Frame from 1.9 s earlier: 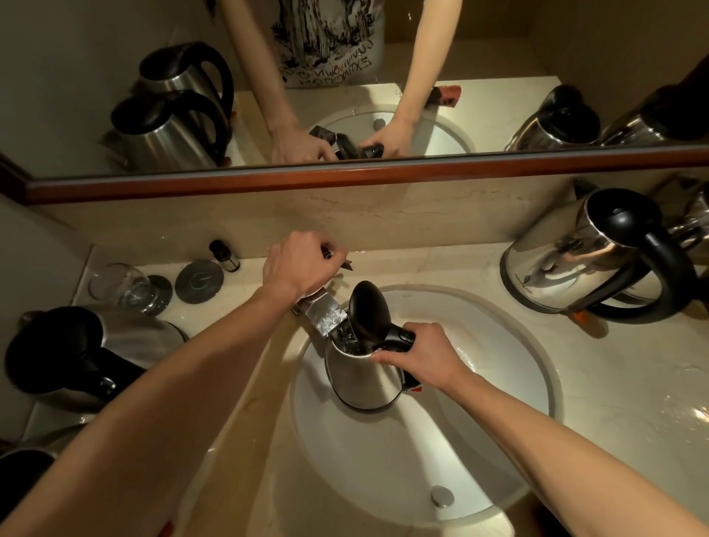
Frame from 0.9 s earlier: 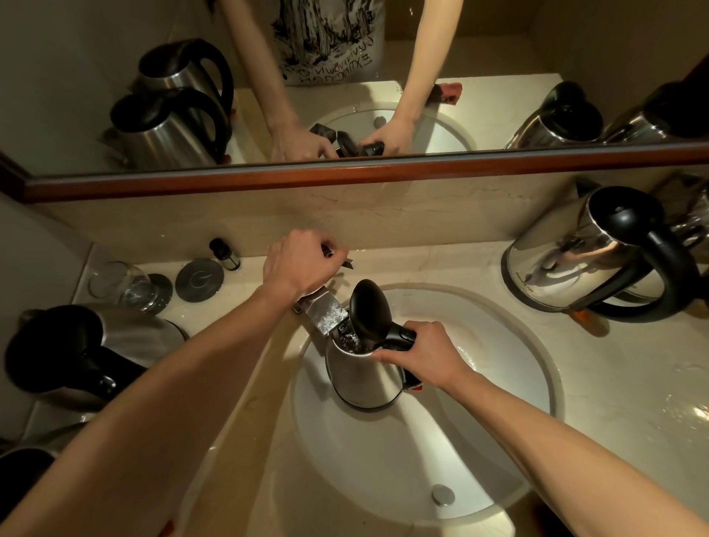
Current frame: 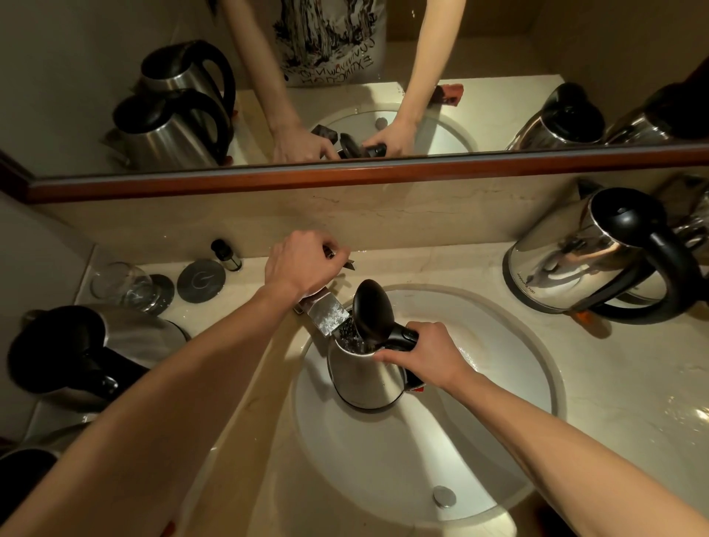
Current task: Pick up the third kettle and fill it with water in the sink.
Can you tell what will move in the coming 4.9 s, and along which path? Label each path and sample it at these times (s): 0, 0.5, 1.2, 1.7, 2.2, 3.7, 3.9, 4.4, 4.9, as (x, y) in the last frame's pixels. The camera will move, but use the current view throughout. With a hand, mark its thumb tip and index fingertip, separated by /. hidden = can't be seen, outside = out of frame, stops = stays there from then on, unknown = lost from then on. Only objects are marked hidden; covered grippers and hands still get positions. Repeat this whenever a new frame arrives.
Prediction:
left hand: (346, 243)/(339, 249) (348, 244)/(340, 250) (347, 244)/(340, 250) (347, 243)/(340, 251) (346, 244)/(340, 251) (346, 244)/(338, 255) (345, 245)/(338, 256) (345, 245)/(334, 263) (348, 245)/(339, 262)

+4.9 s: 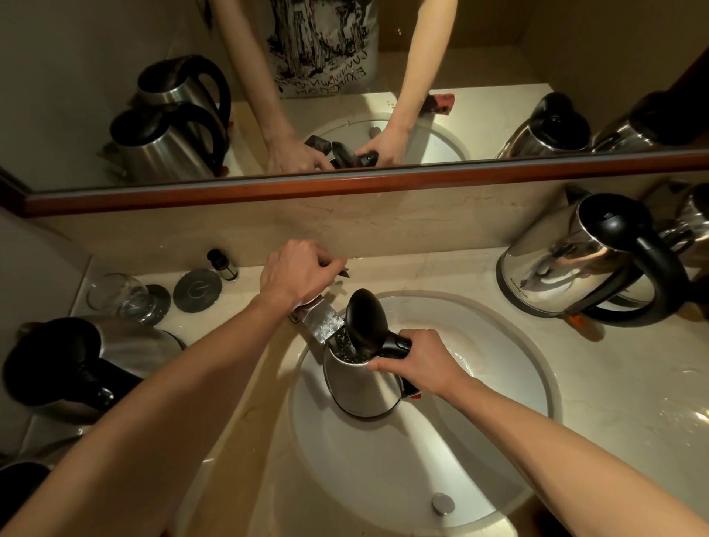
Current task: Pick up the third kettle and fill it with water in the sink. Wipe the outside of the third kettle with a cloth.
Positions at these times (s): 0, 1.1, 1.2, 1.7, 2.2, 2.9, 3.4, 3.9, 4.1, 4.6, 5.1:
steel kettle with black lid and handle: (363, 364) (363, 364) (364, 364) (383, 379) (454, 385) (573, 422) (635, 448) outside outside outside (693, 436)
left hand: (342, 253)/(334, 270) (338, 252)/(335, 273) (339, 253)/(335, 274) (342, 251)/(337, 261) (435, 346)/(428, 313) (566, 394)/(565, 342) (666, 429)/(619, 359) outside outside outside outside/(704, 374)
right hand: (366, 363)/(403, 362) (366, 364)/(405, 361) (366, 363)/(405, 361) (382, 377)/(418, 383) (449, 397)/(494, 390) (591, 452)/(643, 441) (668, 486)/outside outside outside outside outside

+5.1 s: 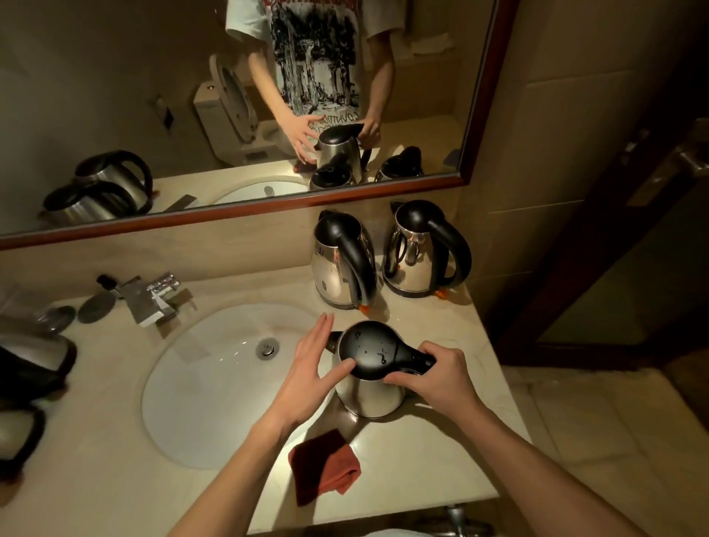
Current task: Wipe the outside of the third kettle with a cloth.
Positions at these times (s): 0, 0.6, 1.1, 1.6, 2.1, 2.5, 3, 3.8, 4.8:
steel kettle with black lid and handle: (374, 369) (373, 366) (373, 366) (373, 366) (373, 366) (373, 366) (369, 368) (379, 358) (385, 356)
red cloth: (323, 466) (323, 466) (323, 463) (308, 441) (317, 431) (316, 408) (326, 363) (353, 396) (377, 387)
left hand: (356, 360)/(336, 313) (306, 445)/(273, 391) (313, 458)/(301, 428) (293, 436)/(287, 441) (300, 424)/(295, 425) (305, 392)/(308, 386) (325, 360)/(330, 339) (347, 381)/(330, 363) (396, 368)/(383, 378)
right hand: (387, 379)/(414, 372) (379, 429)/(435, 354) (317, 453)/(342, 417) (314, 418)/(309, 413) (312, 426)/(315, 412) (336, 385)/(339, 370) (368, 391)/(379, 327) (393, 338)/(399, 317) (421, 309)/(405, 322)

